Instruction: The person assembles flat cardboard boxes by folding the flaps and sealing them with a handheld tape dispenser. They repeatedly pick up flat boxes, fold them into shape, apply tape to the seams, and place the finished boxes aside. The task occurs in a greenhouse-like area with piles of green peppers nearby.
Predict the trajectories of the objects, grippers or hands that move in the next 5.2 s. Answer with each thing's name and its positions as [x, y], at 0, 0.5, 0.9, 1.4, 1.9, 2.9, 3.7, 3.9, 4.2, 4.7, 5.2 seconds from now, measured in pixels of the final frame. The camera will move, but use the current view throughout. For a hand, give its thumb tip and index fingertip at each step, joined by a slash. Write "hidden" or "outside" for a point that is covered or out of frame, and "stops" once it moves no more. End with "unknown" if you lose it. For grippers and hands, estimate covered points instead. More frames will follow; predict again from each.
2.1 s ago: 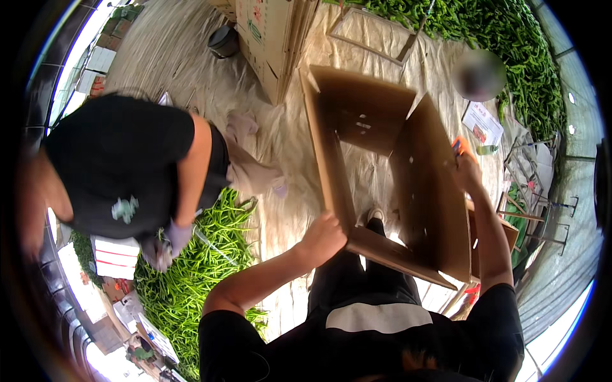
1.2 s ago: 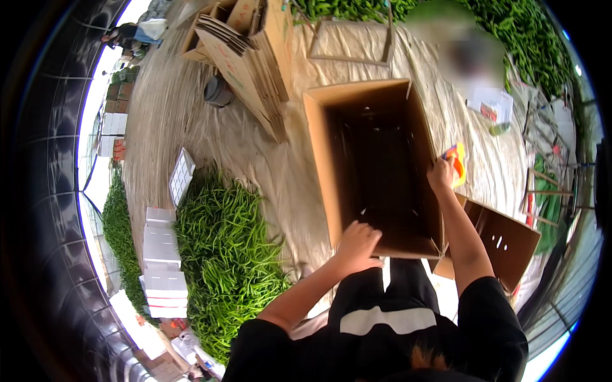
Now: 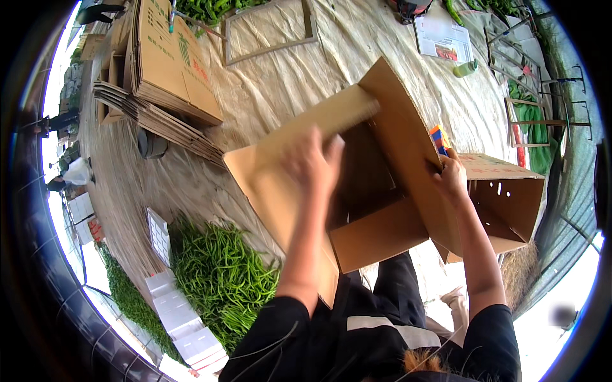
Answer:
brown cardboard box: [346, 181] [329, 190] [329, 186] [339, 179] [347, 175] [341, 169] [341, 169] [341, 169] [341, 169] [346, 168] [350, 181]
orange and blue tape dispenser: [441, 141] [428, 168] [406, 169] [401, 167] [379, 196] [347, 209] [335, 208] [341, 212] [345, 181] [348, 173] [369, 220]
left hand: [338, 143]/[311, 129] [292, 193]/[284, 172] [264, 201]/[253, 180] [310, 127]/[273, 117] [326, 133]/[303, 114] [313, 189]/[326, 172] [306, 189]/[306, 190] [304, 161]/[302, 161] [288, 89]/[288, 91] [327, 104]/[325, 110] [331, 108]/[319, 120]
right hand: [428, 162]/[432, 160] [386, 192]/[406, 173] [362, 198]/[382, 172] [361, 198]/[378, 171] [354, 233]/[362, 218] [349, 233]/[347, 212] [331, 236]/[341, 213] [336, 239]/[353, 232] [341, 197]/[353, 202] [342, 177]/[358, 192] [367, 227]/[376, 237]

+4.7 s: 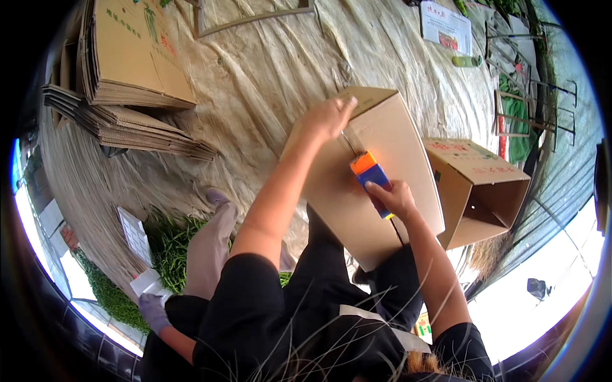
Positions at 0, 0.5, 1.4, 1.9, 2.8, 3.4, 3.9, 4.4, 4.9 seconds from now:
brown cardboard box: [368, 172] [369, 183] [368, 187] [359, 188] [357, 172] [318, 168] [319, 194] [319, 194] [323, 168]
orange and blue tape dispenser: [371, 179] [393, 224] [401, 256] [398, 253] [383, 244] [371, 282] [353, 294] [351, 234] [316, 176]
left hand: [351, 101]/[340, 103] [356, 106]/[332, 113] [398, 227]/[404, 205] [400, 253]/[408, 225] [398, 239]/[411, 226] [332, 255]/[349, 238] [318, 288]/[334, 285] [223, 189]/[231, 188] [250, 153]/[250, 155]
right hand: [369, 185]/[379, 196] [394, 234]/[396, 238] [402, 267]/[406, 268] [395, 264]/[393, 252] [377, 216]/[380, 209] [377, 286]/[375, 272] [370, 299]/[366, 279] [362, 249]/[379, 237] [318, 183]/[339, 172]

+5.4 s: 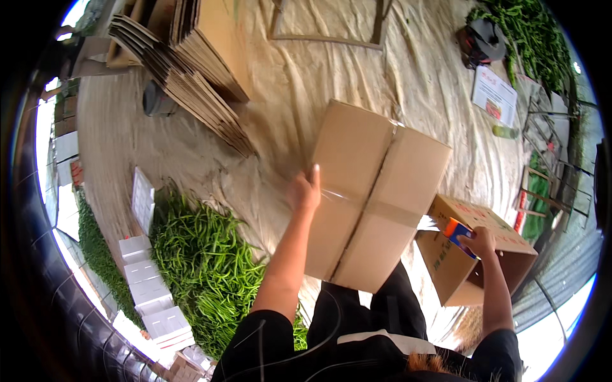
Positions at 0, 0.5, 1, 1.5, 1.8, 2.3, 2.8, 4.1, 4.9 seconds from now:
brown cardboard box: [373, 196] [363, 197] [403, 156] [317, 249] [267, 276] [292, 271] [254, 234] [248, 311] [248, 311]
brown cardboard box: [182, 95] [182, 95] [182, 95] [182, 95] [182, 95] [182, 95] [182, 95] [182, 95] [168, 74]
orange and blue tape dispenser: [460, 235] [429, 190] [393, 246] [350, 298] [374, 288] [447, 253] [474, 228] [436, 195] [457, 173]
left hand: [315, 167]/[309, 175] [313, 141]/[313, 143] [234, 223]/[259, 189] [260, 247]/[234, 256] [297, 267]/[295, 259] [345, 217]/[338, 223] [302, 152]/[302, 162] [181, 59]/[164, 75] [159, 87]/[153, 97]
right hand: [457, 239]/[468, 239] [417, 191]/[422, 200] [450, 227]/[448, 213] [349, 307]/[358, 298] [371, 298]/[385, 287] [449, 269]/[460, 262] [477, 239]/[484, 239] [441, 206]/[455, 210] [462, 185]/[474, 186]

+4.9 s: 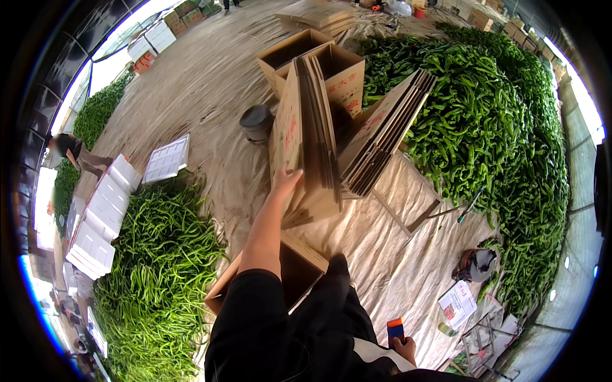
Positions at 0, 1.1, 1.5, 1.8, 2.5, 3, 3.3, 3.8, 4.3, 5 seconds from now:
brown cardboard box: [287, 138] [249, 202] [251, 251] [251, 289] [319, 346] [348, 304] [341, 277] [343, 281] [363, 302] [344, 303]
orange and blue tape dispenser: [396, 332] [294, 252] [284, 298] [315, 337] outside [385, 338] [361, 350] [348, 349] [429, 351] [415, 354]
left hand: [298, 171]/[282, 162] [222, 215]/[218, 222] [216, 290]/[216, 293] [231, 355]/[235, 349] [299, 359]/[296, 350] [340, 343]/[341, 338] [326, 295]/[324, 296] [328, 301]/[329, 301] [300, 346]/[300, 343] [325, 365]/[307, 355]
right hand: [395, 339]/[400, 343] [279, 280]/[289, 261] [272, 325]/[275, 316] [293, 358]/[295, 352] outside [360, 339]/[368, 338] [332, 351]/[346, 354] [323, 350]/[333, 346] [413, 347]/[417, 349] [399, 352]/[402, 353]

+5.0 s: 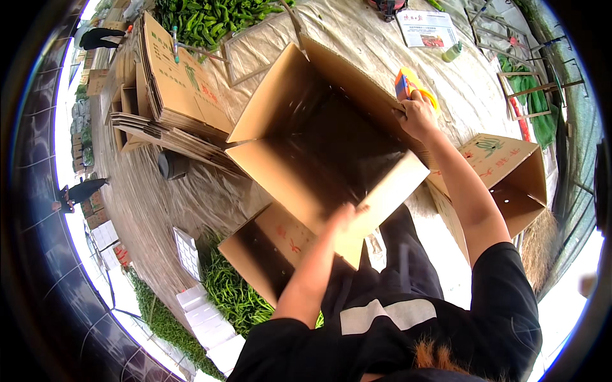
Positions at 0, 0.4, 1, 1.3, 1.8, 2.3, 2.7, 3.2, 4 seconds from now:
brown cardboard box: [327, 148] [318, 150] [321, 156] [324, 159] [333, 147] [334, 148] [329, 145] [325, 144] [307, 133]
orange and blue tape dispenser: [413, 91] [404, 98] [409, 99] [394, 134] [388, 128] [386, 132] [373, 147] [356, 151] [321, 168]
left hand: [371, 211]/[351, 222] [357, 179]/[342, 169] [343, 134]/[325, 119] [299, 156]/[292, 150] [321, 134]/[292, 128] [308, 127]/[275, 101] [310, 131]/[282, 107] [312, 129]/[283, 106] [272, 106]/[273, 106]
right hand: [395, 112]/[403, 108] [390, 127]/[396, 120] [396, 126]/[400, 123] [367, 169]/[379, 145] [363, 165]/[374, 144] [363, 170]/[370, 146] [363, 187]/[377, 180] [360, 170]/[358, 158] [316, 186]/[329, 184]

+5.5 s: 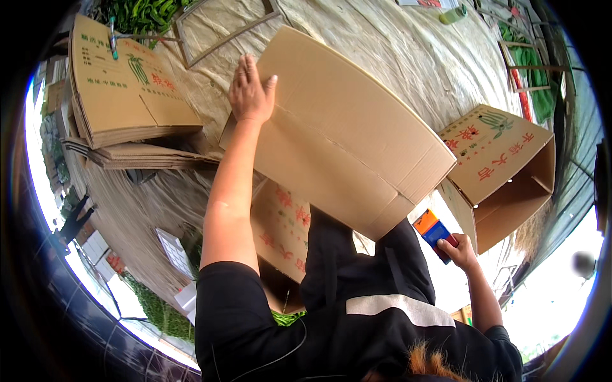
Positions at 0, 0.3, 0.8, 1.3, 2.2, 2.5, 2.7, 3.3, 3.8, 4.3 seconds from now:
brown cardboard box: [337, 134] [342, 148] [345, 147] [339, 150] [334, 144] [334, 144] [344, 132] [331, 139] [350, 134] [319, 75]
orange and blue tape dispenser: [435, 233] [431, 229] [418, 216] [419, 213] [431, 229] [360, 199] [324, 175] [399, 102] hidden hidden
left hand: [275, 76]/[247, 55] [269, 78]/[244, 57] [415, 202]/[409, 170] [409, 212]/[413, 175] [402, 221]/[406, 215] [299, 216]/[303, 215] [318, 180]/[319, 183] [317, 173]/[308, 174] [302, 182]/[314, 171] [243, 212]/[261, 166]
right hand: [440, 243]/[445, 248] [436, 237]/[441, 240] [420, 226]/[422, 217] [397, 193]/[408, 189] [451, 245]/[450, 211] [377, 210]/[384, 181] [336, 180]/[342, 159] [413, 108]/[418, 88] [400, 74]/[406, 75] [441, 49]/[423, 45]

